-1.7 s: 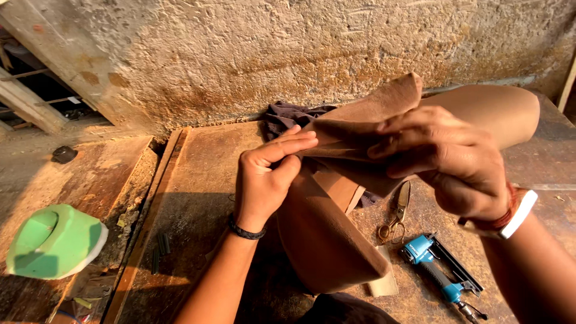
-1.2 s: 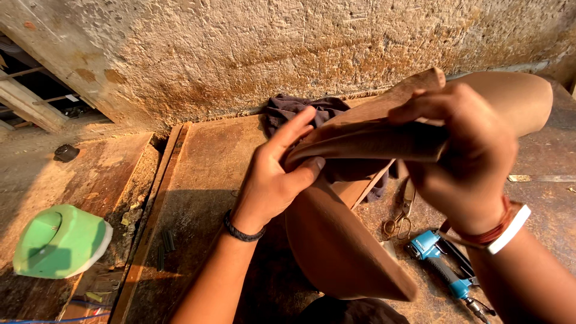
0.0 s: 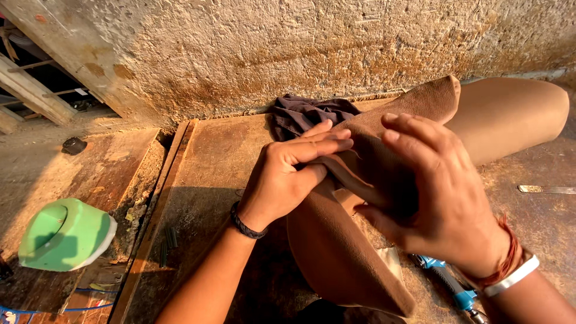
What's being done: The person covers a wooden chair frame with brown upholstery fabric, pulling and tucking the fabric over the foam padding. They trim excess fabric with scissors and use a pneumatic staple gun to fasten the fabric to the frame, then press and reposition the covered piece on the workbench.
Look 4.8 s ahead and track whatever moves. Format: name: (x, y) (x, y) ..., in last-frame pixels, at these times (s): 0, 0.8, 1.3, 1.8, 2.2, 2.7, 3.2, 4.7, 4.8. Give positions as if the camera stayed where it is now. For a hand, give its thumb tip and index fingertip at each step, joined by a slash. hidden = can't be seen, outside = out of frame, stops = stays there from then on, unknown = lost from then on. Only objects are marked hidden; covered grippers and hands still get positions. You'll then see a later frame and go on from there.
wooden chair piece with brown upholstery: (356, 189) (348, 179) (341, 178) (334, 177) (324, 167) (300, 166) (286, 176) (309, 160) (311, 160)
blue pneumatic staple gun: (447, 281) (447, 281) (447, 281) (447, 281) (447, 281) (447, 281) (451, 270) (322, 195) (327, 195)
left hand: (318, 168)/(346, 145) (288, 158)/(327, 133) (301, 159)/(341, 140) (298, 165)/(321, 131) (304, 171)/(292, 109) (249, 162)/(236, 108) (240, 157)/(234, 105) (266, 153)/(254, 101) (269, 145)/(262, 94)
right hand: (363, 206)/(390, 132) (368, 217)/(363, 222) (355, 213)/(352, 221) (350, 214)/(346, 222) (316, 198)/(315, 199) (298, 201)/(295, 200) (428, 281)/(454, 256) (319, 220)/(325, 205) (322, 225)/(329, 214)

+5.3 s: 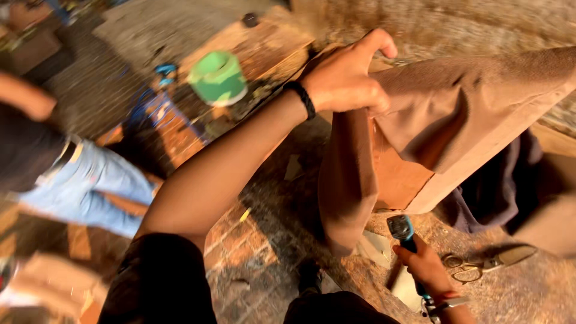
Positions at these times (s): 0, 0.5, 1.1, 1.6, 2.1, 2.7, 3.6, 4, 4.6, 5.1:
wooden chair piece with brown upholstery: (414, 153) (346, 160) (358, 163) (358, 149) (334, 143) (331, 132) (349, 113) (351, 125) (344, 121) (367, 137)
blue pneumatic staple gun: (407, 243) (373, 250) (339, 265) stops
left hand: (373, 108)/(385, 58) (317, 110)/(326, 79) (296, 123)/(309, 90) (307, 106)/(312, 81) (298, 103)/(295, 81) (324, 53)/(345, 71) (353, 155)/(325, 172) (324, 155)/(321, 146) (349, 131)/(343, 116) (359, 112)/(354, 119)
right hand: (394, 247)/(403, 243) (364, 228)/(372, 212) (382, 141)/(373, 127) (379, 144)/(369, 128) (378, 104)/(364, 99) (345, 121)/(328, 123) (353, 110)/(356, 139) (353, 129)/(342, 126) (358, 118)/(350, 126) (351, 146)/(344, 137)

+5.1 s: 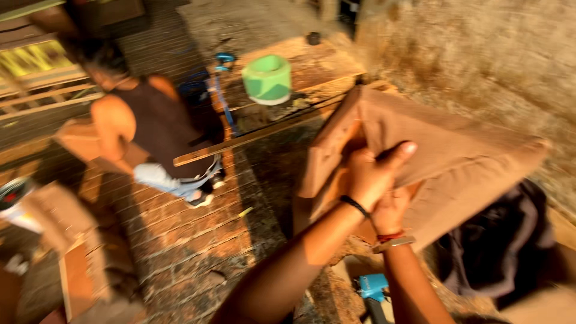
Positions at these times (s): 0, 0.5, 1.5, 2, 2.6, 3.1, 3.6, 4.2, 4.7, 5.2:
wooden chair piece with brown upholstery: (405, 176) (388, 187) (403, 197) (408, 195) (404, 192) (413, 191) (425, 189) (409, 182) (386, 177) (433, 268)
blue pneumatic staple gun: (375, 295) (375, 295) (391, 308) (441, 268) (458, 264) (405, 228) (437, 251) (430, 225) (361, 202) (347, 210)
left hand: (409, 149)/(400, 154) (402, 166)/(387, 179) (423, 190)/(399, 200) (420, 195)/(419, 199) (420, 193)/(416, 186) (411, 190)/(394, 212) (418, 185)/(420, 197) (372, 208)/(374, 191) (330, 218)/(307, 194) (345, 278)/(342, 262)
right hand: (385, 180)/(379, 170) (430, 215)/(420, 212) (375, 319)/(402, 309) (399, 267)/(410, 271) (413, 260)/(426, 256) (397, 261)/(412, 241) (398, 261)/(408, 258) (399, 237)/(407, 236) (346, 215)/(355, 203) (341, 222)/(348, 226)

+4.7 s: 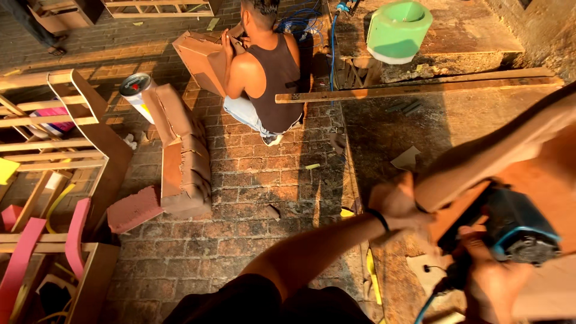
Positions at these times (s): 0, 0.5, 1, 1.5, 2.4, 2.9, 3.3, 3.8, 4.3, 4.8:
wooden chair piece with brown upholstery: (513, 198) (501, 289) (410, 208) stops
blue pneumatic staple gun: (508, 229) (482, 234) (444, 227) (382, 156) (346, 84) (344, 80) (335, 90) (283, 120) (276, 144) (290, 155)
strip of staples: hidden hidden (418, 118) (418, 118) (416, 122) (420, 116) (345, 58) (281, 92) hidden hidden
left hand: (436, 223)/(412, 184) (417, 285)/(414, 265) (397, 221)/(412, 203) (356, 155)/(352, 145) (325, 103)/(321, 100) (326, 100)/(323, 97) (317, 107)/(313, 106) (266, 139)/(268, 134) (255, 163)/(257, 158) (272, 174)/(270, 167)
right hand: (466, 231)/(485, 222) (456, 236)/(462, 243) (449, 219)/(442, 226) (383, 148)/(378, 142) (409, 131)/(424, 126) (419, 127)/(419, 126) (349, 75)/(348, 72) (295, 104)/(290, 100) (290, 128)/(283, 125) (299, 141)/(294, 135)

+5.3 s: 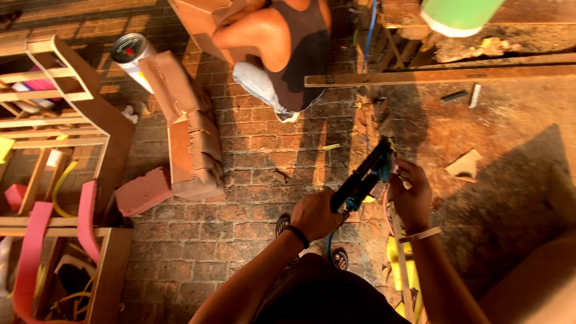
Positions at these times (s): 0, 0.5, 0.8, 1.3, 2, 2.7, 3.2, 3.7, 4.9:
wooden chair piece with brown upholstery: (536, 283) (536, 283) (536, 283) (536, 283) (536, 283) outside outside outside outside
blue pneumatic staple gun: (367, 178) (415, 180) (390, 177) (421, 262) outside outside outside outside outside
left hand: (338, 217)/(333, 205) (359, 220)/(356, 205) (350, 162)/(362, 182) (377, 212)/(382, 245) (533, 317)/(529, 290) outside outside outside outside
right hand: (391, 175)/(397, 161) (438, 168)/(416, 167) (397, 168)/(383, 168) (412, 278)/(407, 238) outside outside outside/(511, 323) outside outside

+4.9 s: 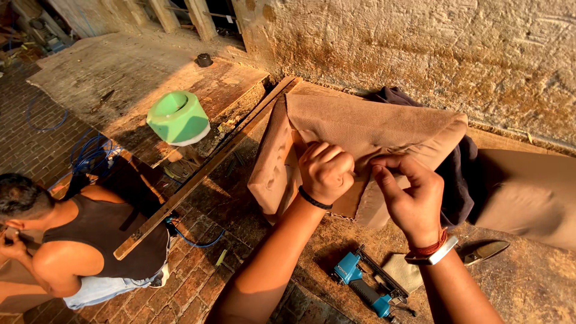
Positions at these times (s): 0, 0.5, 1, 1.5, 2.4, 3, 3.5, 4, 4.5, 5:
blue pneumatic staple gun: (367, 282) (367, 282) (367, 282) (366, 281) (360, 187) (344, 180) (330, 176) (357, 184) (403, 237) (415, 290)
left hand: (339, 162)/(341, 170) (346, 154)/(340, 160) (348, 160)/(349, 158) (337, 150)/(337, 157) (344, 155)/(337, 159) (347, 159)/(342, 154) (347, 161)/(342, 158) (337, 156)/(331, 163) (335, 159)/(334, 165) (332, 155)/(332, 160)
right hand: (377, 168)/(377, 164) (385, 187)/(383, 189) (323, 155)/(355, 140) (363, 299)/(366, 278) (357, 215)/(370, 181) (355, 215)/(366, 171) (344, 207)/(354, 168) (366, 219)/(381, 176) (388, 254)/(404, 249) (396, 296)/(409, 266)

